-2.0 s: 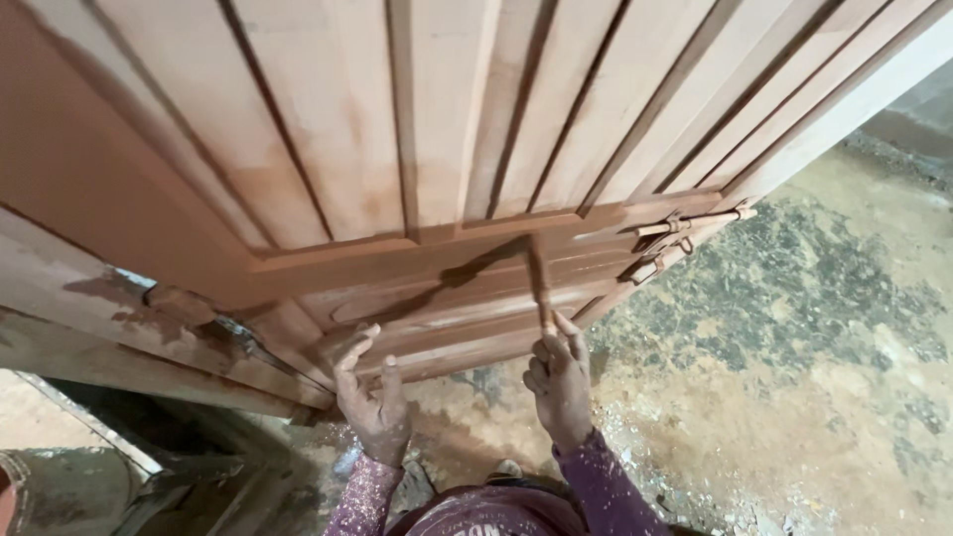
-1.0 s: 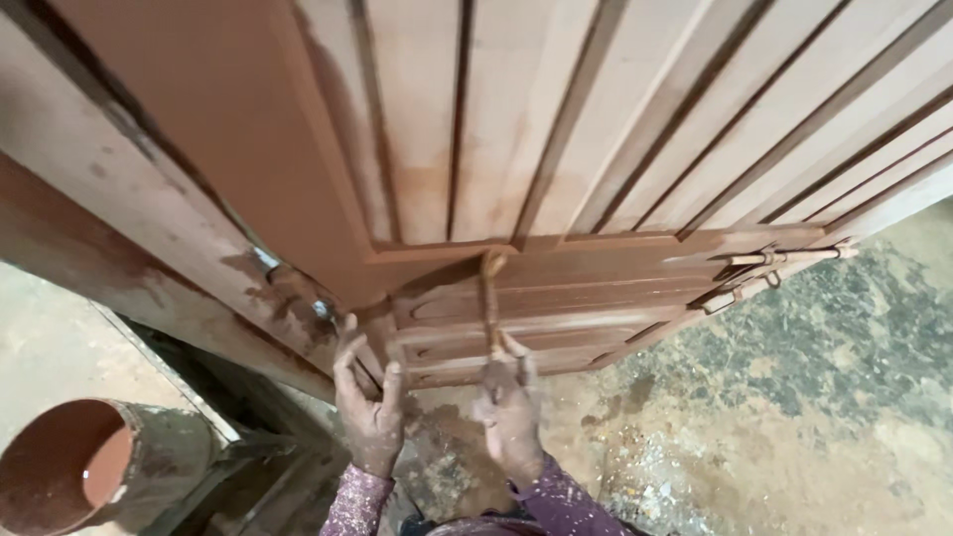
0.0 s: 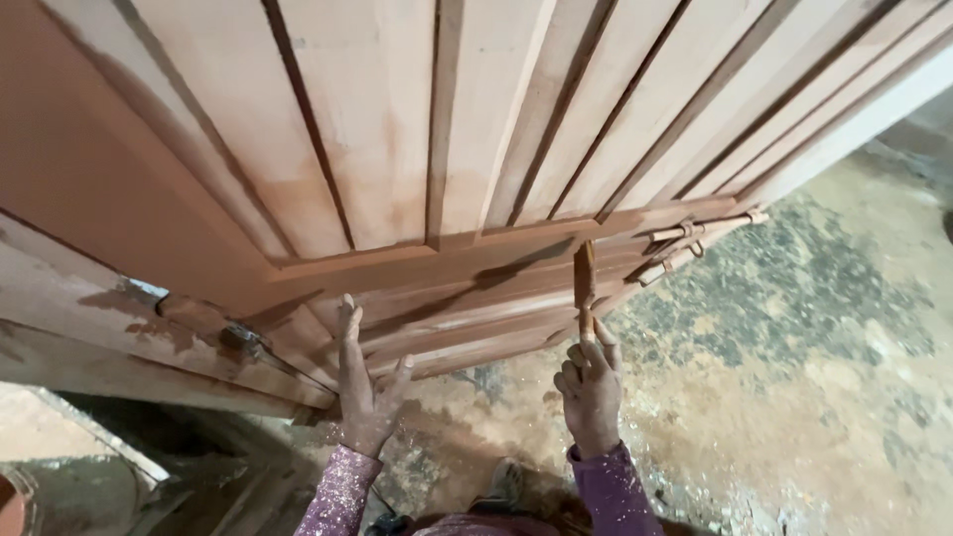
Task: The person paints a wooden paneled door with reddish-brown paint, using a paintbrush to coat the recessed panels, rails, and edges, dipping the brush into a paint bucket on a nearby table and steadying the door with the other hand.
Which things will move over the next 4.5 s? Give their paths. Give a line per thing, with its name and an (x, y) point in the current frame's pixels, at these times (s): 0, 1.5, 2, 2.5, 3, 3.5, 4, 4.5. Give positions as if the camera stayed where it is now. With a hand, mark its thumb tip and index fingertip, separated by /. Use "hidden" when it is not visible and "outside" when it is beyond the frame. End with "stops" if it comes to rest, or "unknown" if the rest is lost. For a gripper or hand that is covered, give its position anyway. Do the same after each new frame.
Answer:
wooden-handled paintbrush: (585, 292) (455, 302) (405, 303) (616, 267) (333, 332) (484, 299) (482, 291) (563, 286)
left hand: (408, 359)/(354, 307) (284, 413)/(210, 371) (343, 406)/(276, 358) (477, 376)/(425, 313) (347, 409)/(278, 370) (381, 391)/(330, 339) (410, 382)/(372, 320) (387, 384)/(348, 330)
right hand: (582, 342)/(586, 317) (469, 342)/(463, 328) (423, 378)/(431, 332) (611, 315)/(616, 294) (373, 370)/(373, 349) (502, 350)/(506, 321) (483, 344)/(491, 324) (555, 328)/(554, 313)

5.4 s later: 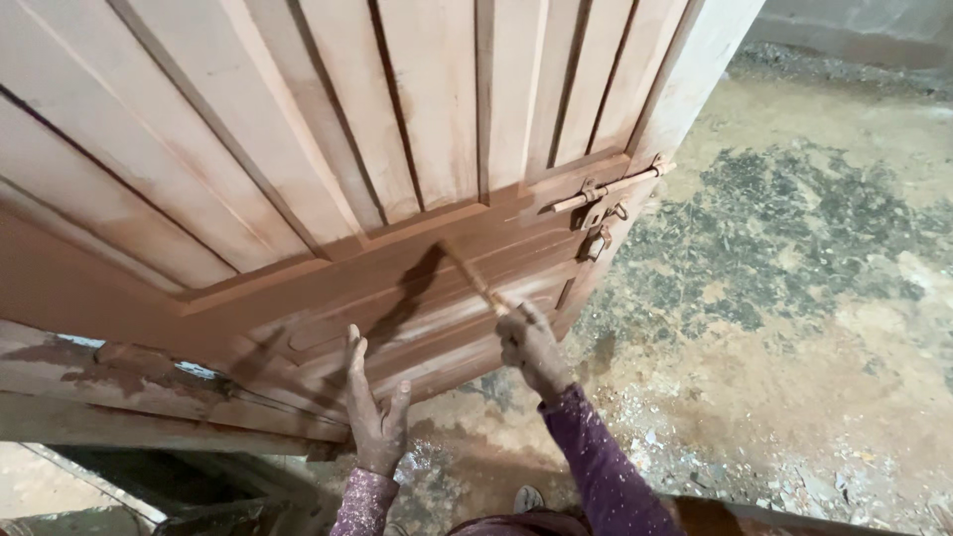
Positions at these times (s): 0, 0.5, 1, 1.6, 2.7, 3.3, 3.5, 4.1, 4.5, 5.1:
wooden-handled paintbrush: (475, 280) (491, 272) (521, 260) (484, 272) (377, 308) (240, 360) (255, 365) (558, 240) (499, 248) (396, 291)
left hand: (406, 379)/(359, 336) (421, 380)/(375, 336) (409, 387)/(361, 340) (346, 385)/(295, 343) (231, 397)/(184, 363) (184, 420)/(139, 393) (198, 416)/(156, 383) (330, 372)/(282, 320) (384, 354)/(324, 298) (272, 388)/(204, 350)
right hand: (509, 319)/(506, 294) (524, 307)/(520, 288) (533, 298)/(534, 278) (488, 319)/(495, 302) (380, 375)/(396, 334) (255, 403)/(265, 379) (283, 406)/(292, 373) (560, 282)/(566, 264) (511, 301)/(516, 276) (408, 356)/(418, 324)

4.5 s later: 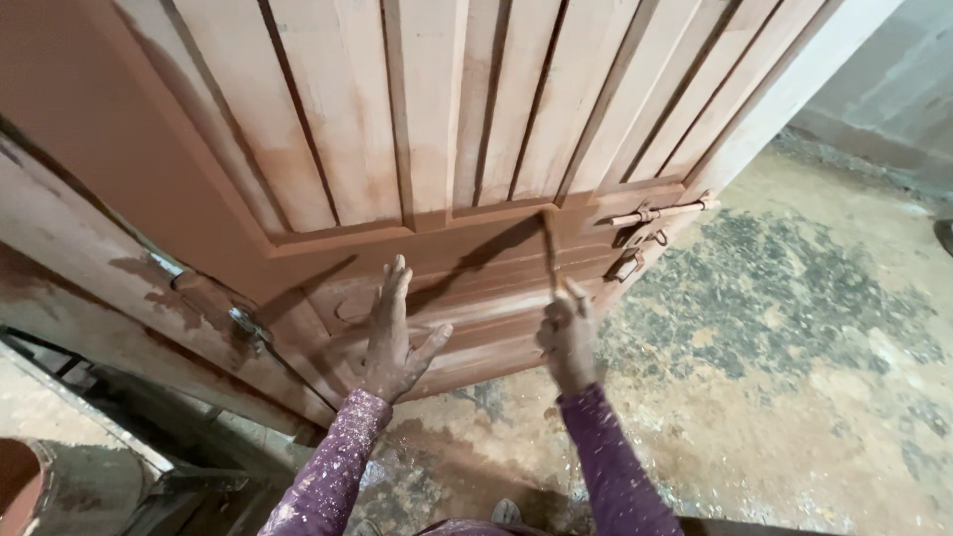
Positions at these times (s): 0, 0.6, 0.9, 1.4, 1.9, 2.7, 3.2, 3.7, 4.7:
wooden-handled paintbrush: (552, 253) (453, 276) (540, 254) (358, 298) (314, 304) (590, 256) (494, 268) (310, 304) (348, 285)
left hand: (448, 328)/(402, 267) (343, 343)/(285, 296) (358, 342)/(300, 288) (293, 350)/(229, 295) (286, 349)/(233, 296) (436, 340)/(393, 285) (419, 337)/(366, 286) (288, 365)/(226, 332) (279, 345)/(229, 303)
right hand: (557, 303)/(562, 282) (456, 339)/(468, 311) (534, 296)/(542, 281) (366, 347)/(378, 326) (336, 351)/(341, 331) (594, 290)/(597, 273) (499, 315)/(505, 293) (327, 350)/(332, 325) (348, 340)/(364, 313)

